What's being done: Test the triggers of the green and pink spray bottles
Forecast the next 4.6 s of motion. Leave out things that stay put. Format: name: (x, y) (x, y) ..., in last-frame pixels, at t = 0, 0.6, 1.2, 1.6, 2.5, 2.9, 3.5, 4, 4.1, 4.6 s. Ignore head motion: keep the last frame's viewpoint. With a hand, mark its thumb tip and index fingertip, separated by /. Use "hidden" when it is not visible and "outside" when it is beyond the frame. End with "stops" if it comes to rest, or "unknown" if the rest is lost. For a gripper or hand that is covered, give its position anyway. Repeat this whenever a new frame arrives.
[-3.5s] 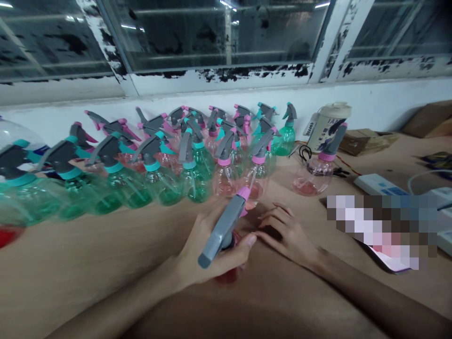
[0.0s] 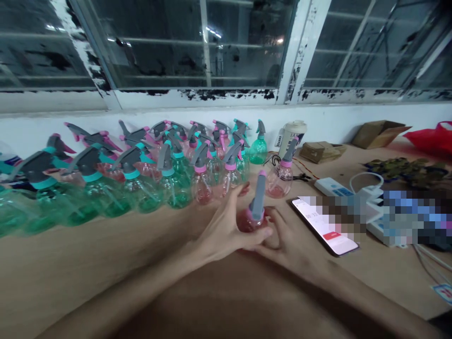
pink spray bottle with grey trigger head: (255, 216) (260, 176) (256, 171) stops
pink spray bottle with grey trigger head: (283, 171) (283, 171) (283, 171) (283, 171) (297, 189) (250, 209) (247, 213) stops
left hand: (267, 234)/(250, 188) (214, 235)/(214, 225) (216, 237)/(217, 232) (216, 237)/(217, 233) (218, 237)/(218, 232) (243, 244)/(232, 215) (242, 244)/(229, 211) stops
right hand: (250, 247)/(254, 216) (260, 189)/(267, 175) (252, 183)/(263, 169) (280, 182)/(283, 179) (289, 199)/(301, 182) (239, 223)/(256, 203) (247, 232)/(254, 209) (245, 232)/(249, 206) (244, 231)/(248, 205) (245, 230)/(250, 201)

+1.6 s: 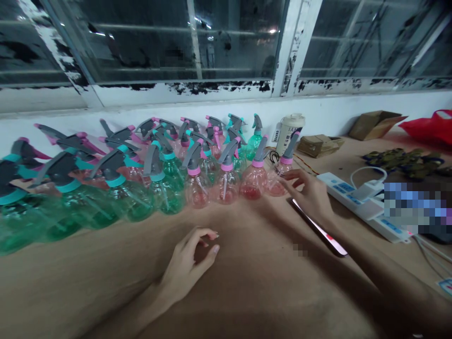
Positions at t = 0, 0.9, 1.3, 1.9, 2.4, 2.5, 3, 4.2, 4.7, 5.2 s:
pink spray bottle with grey trigger head: (282, 169) (300, 188) (250, 213) (247, 218) (246, 218) (245, 217) (247, 216) (236, 247) (228, 240) hidden
left hand: (214, 246)/(215, 240) (216, 245)/(217, 240) (244, 251)/(230, 220) (242, 251)/(227, 215) (240, 248)/(226, 216) (240, 247)/(226, 216) (240, 248)/(226, 217) (257, 240)/(260, 210) (240, 224)/(239, 233) unknown
right hand: (281, 181)/(282, 177) (291, 200)/(303, 181) (239, 230)/(256, 206) (248, 240)/(254, 213) (245, 240)/(248, 210) (244, 239)/(248, 209) (246, 238)/(249, 204) (236, 290)/(229, 244) (258, 225)/(253, 218) (242, 228)/(237, 220)

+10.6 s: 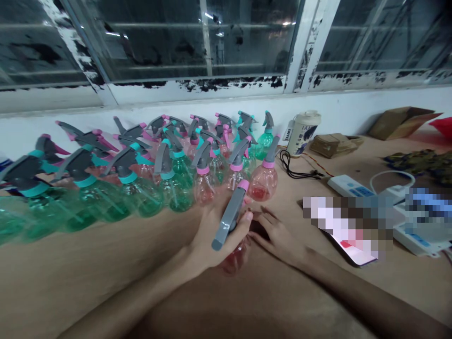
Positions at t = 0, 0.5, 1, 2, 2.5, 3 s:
pink spray bottle with grey trigger head: (233, 234) (233, 233) (234, 234) (309, 197) (298, 169) hidden
left hand: (247, 214)/(249, 212) (249, 217)/(250, 200) (252, 216)/(244, 197) (239, 257)/(237, 222) (223, 255)/(226, 235) (221, 255)/(225, 236)
right hand: (251, 234)/(246, 221) (260, 234)/(246, 221) (240, 285)/(238, 225) (301, 220)/(307, 193) (293, 185)/(298, 167) unknown

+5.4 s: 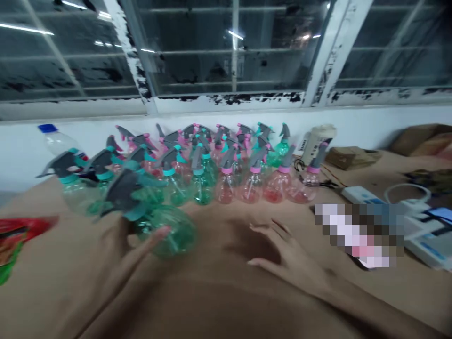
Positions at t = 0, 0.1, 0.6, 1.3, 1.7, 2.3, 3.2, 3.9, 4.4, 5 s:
green spray bottle with grey trigger head: (150, 219) (199, 216) (253, 213) (247, 222) (238, 219) stops
left hand: (178, 227)/(162, 221) (209, 226)/(192, 215) (270, 229)/(243, 203) (267, 212)/(266, 192) (244, 207)/(254, 191) (243, 204)/(246, 202) (252, 199)/(249, 202) (251, 204)/(250, 191) stops
right hand: (256, 264)/(254, 232) (255, 265)/(256, 218) (254, 250)/(260, 209) (246, 261)/(251, 215) (235, 259)/(242, 215) (255, 257)/(251, 212) (257, 249)/(251, 219) (258, 241)/(254, 215) (261, 235)/(255, 219) (260, 234)/(256, 217)

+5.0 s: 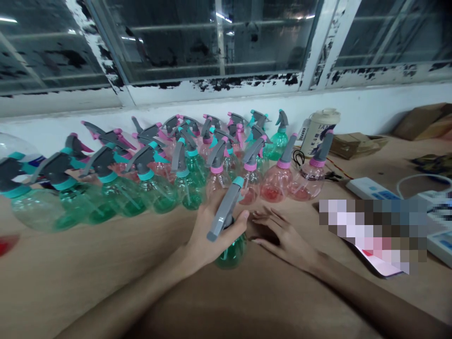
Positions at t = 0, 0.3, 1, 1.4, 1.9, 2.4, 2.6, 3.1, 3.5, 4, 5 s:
left hand: (245, 212)/(245, 197) (244, 214)/(243, 193) (245, 211)/(244, 210) (244, 212)/(246, 196) (245, 215)/(247, 197) (248, 214)/(247, 205) (250, 212)/(243, 210) (247, 214)/(247, 196) (247, 209)/(245, 210) (250, 216)/(248, 195) (240, 253)/(227, 210)

